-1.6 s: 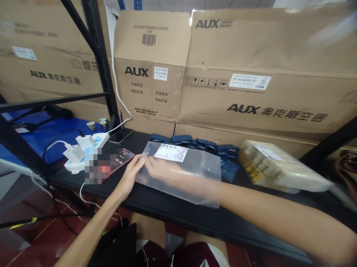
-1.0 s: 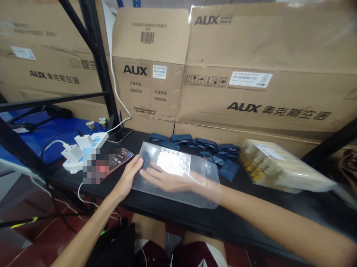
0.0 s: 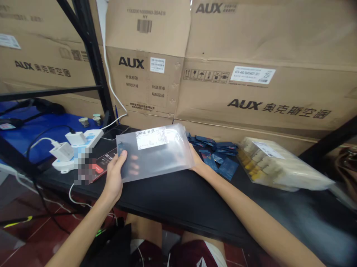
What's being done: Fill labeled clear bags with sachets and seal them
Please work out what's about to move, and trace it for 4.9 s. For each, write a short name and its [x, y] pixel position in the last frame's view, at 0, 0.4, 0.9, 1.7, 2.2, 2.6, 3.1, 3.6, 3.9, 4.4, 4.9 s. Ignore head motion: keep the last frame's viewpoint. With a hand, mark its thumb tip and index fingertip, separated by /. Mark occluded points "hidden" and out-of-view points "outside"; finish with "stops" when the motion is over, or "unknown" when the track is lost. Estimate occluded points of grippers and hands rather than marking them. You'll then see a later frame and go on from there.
clear labeled plastic bag: [155, 153] [157, 155] [158, 155] [158, 156] [176, 171] [185, 187] [126, 132] [149, 143] [155, 149] [160, 152] [185, 176]
dark blue sachet: [122, 150] [126, 152] [128, 153] [129, 153] [142, 159] [150, 163] [94, 157] [114, 156] [120, 155] [125, 157] [150, 164]
dark blue sachet: hidden [199, 160] [211, 145] [208, 149] [181, 164] [158, 177] [103, 155] hidden hidden hidden [159, 169]
dark blue sachet: [157, 136] [157, 136] [157, 136] [157, 136] [157, 136] [157, 136] [166, 151] [174, 164] [178, 171] [213, 145] [173, 181]
left hand: [129, 149]/[133, 156] [132, 150]/[135, 156] [134, 151]/[137, 157] [134, 151]/[138, 160] [147, 159]/[147, 163] [152, 167]/[158, 159] [105, 149]/[105, 146] [126, 150]/[127, 151] [134, 151]/[132, 154] [137, 153]/[136, 156] [162, 167]/[157, 164]
right hand: [174, 156]/[173, 154] [192, 168]/[190, 164] [201, 157]/[203, 138] [199, 159]/[200, 145] unknown

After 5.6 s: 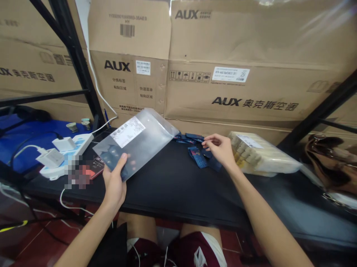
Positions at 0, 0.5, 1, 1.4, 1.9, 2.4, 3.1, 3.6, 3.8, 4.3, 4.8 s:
clear labeled plastic bag: [137, 144] [144, 146] [146, 147] [148, 147] [156, 151] [169, 160] [136, 143] [146, 147] [147, 148] [155, 151] [160, 153]
dark blue sachet: [108, 159] [115, 159] [115, 159] [116, 160] [121, 159] [132, 161] [108, 158] [114, 159] [116, 159] [121, 159] [125, 160]
dark blue sachet: [115, 156] [122, 156] [123, 156] [124, 157] [129, 157] [141, 160] [115, 154] [122, 156] [124, 156] [130, 157] [134, 158]
dark blue sachet: [197, 156] [176, 166] [167, 173] [188, 155] [202, 138] [180, 162] hidden hidden hidden hidden hidden
dark blue sachet: [215, 162] [215, 162] [215, 162] [215, 162] [215, 162] [215, 162] [215, 162] [190, 156] [196, 157] [197, 140] [199, 138]
left hand: [129, 154]/[122, 153] [132, 154]/[127, 153] [134, 155]/[129, 152] [136, 156]/[130, 153] [139, 158]/[136, 156] [149, 165]/[143, 158] [131, 154]/[124, 152] [137, 157]/[129, 152] [138, 157]/[130, 151] [142, 160]/[135, 154] [145, 161]/[138, 155]
right hand: [201, 141]/[201, 141] [186, 158]/[184, 158] [162, 180]/[159, 166] [191, 160]/[182, 148] [196, 145]/[202, 129] [179, 169]/[178, 148] [208, 139]/[208, 138] [188, 161]/[184, 149] [192, 160]/[192, 152] [199, 146]/[203, 130] [203, 146]/[206, 130]

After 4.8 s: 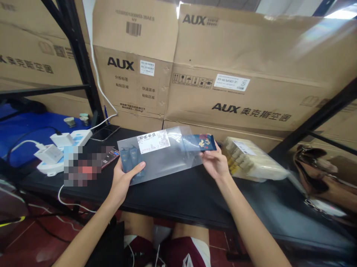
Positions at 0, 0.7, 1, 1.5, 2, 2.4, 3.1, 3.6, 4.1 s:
clear labeled plastic bag: [160, 154] [179, 181] [151, 159] [157, 159] [159, 162] [160, 161] [157, 157] [186, 179] [181, 171]
dark blue sachet: [125, 159] [138, 167] [122, 161] [126, 160] [130, 161] [129, 161] [126, 160] [149, 171] [139, 167]
dark blue sachet: [134, 158] [148, 169] [130, 160] [135, 160] [139, 161] [137, 160] [135, 159] [159, 172] [149, 171]
dark blue sachet: hidden [189, 145] [189, 145] [192, 153] [194, 158] [205, 145] [201, 148] [174, 180] [166, 179]
left hand: [145, 162]/[137, 155] [155, 183]/[149, 159] [144, 162]/[133, 154] [148, 162]/[136, 152] [152, 163]/[139, 153] [150, 163]/[138, 152] [146, 161]/[136, 153] [169, 177]/[158, 161] [148, 160]/[148, 159]
right hand: [202, 151]/[206, 135] [165, 182]/[156, 172] [209, 151]/[206, 153] [181, 158]/[176, 152] [187, 160]/[186, 156] [194, 152]/[197, 140] [193, 157]/[195, 140] [171, 190]/[165, 168] [202, 163]/[192, 155]

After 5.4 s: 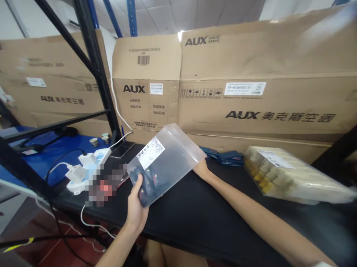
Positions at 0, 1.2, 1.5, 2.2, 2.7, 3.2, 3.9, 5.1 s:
clear labeled plastic bag: [165, 162] [172, 167] [179, 169] [179, 170] [155, 160] [162, 162] [167, 162] [189, 183]
dark blue sachet: [136, 182] [139, 181] [142, 181] [144, 182] [131, 181] [133, 181] [136, 181] [150, 185]
dark blue sachet: [143, 181] [148, 181] [152, 182] [151, 182] hidden hidden hidden [161, 187]
dark blue sachet: hidden [219, 152] [224, 152] [176, 173] hidden hidden hidden hidden
dark blue sachet: hidden hidden hidden hidden [187, 160] [188, 168] [189, 183] [196, 188]
left hand: [142, 175]/[146, 170] [148, 174]/[150, 168] [153, 175]/[153, 171] [152, 174]/[155, 172] [137, 173]/[143, 168] [139, 173]/[145, 168] [140, 173]/[146, 168] [160, 179]/[159, 175]
right hand: [187, 156]/[183, 154] [229, 158]/[227, 144] [237, 161]/[232, 144] [231, 158]/[227, 155] [183, 159]/[177, 152] [186, 177]/[180, 174] [184, 187]/[181, 180] [194, 184]/[193, 175]

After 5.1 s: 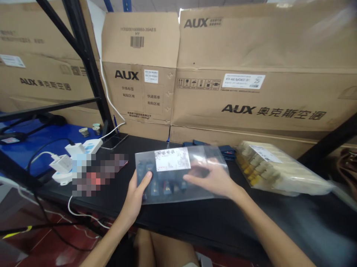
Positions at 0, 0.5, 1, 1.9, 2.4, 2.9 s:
left hand: [151, 171]/[150, 167] [138, 168]/[135, 158] [139, 171]/[132, 161] [137, 172]/[129, 163] [137, 173]/[129, 163] [139, 168]/[145, 166]
right hand: [185, 176]/[184, 167] [183, 171]/[180, 169] [182, 172]/[178, 169] [182, 172]/[179, 172] [182, 171]/[178, 172] [182, 171]/[178, 169]

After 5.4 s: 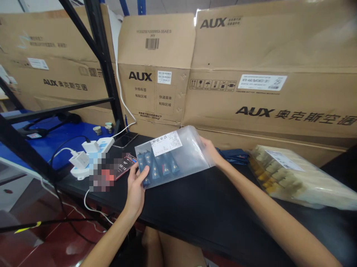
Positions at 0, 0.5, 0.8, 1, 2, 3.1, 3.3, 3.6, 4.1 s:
clear labeled plastic bag: [174, 156] [168, 150] [181, 159] [183, 160] [168, 154] [183, 161] [174, 154] [162, 149] [167, 153]
dark blue sachet: [141, 165] [136, 164] [145, 166] [147, 167] [139, 165] [147, 166] [142, 165] [133, 164] [136, 164]
dark blue sachet: [148, 165] [144, 162] [152, 165] [155, 166] [146, 164] [154, 165] [149, 164] [140, 163] [143, 163]
dark blue sachet: [172, 162] [165, 158] [178, 166] [177, 169] [170, 160] [179, 168] [172, 161] [159, 156] [166, 159]
dark blue sachet: hidden [204, 127] [193, 148] [190, 152] hidden hidden hidden hidden hidden
dark blue sachet: hidden hidden hidden hidden hidden [189, 165] [187, 155] [171, 148] [178, 153]
left hand: [150, 165]/[146, 162] [145, 163]/[141, 162] [154, 166]/[148, 162] [155, 166]/[152, 163] [148, 164]/[144, 163] [157, 167]/[150, 161] [151, 164]/[147, 162] [141, 162]/[141, 162] [145, 163]/[143, 162]

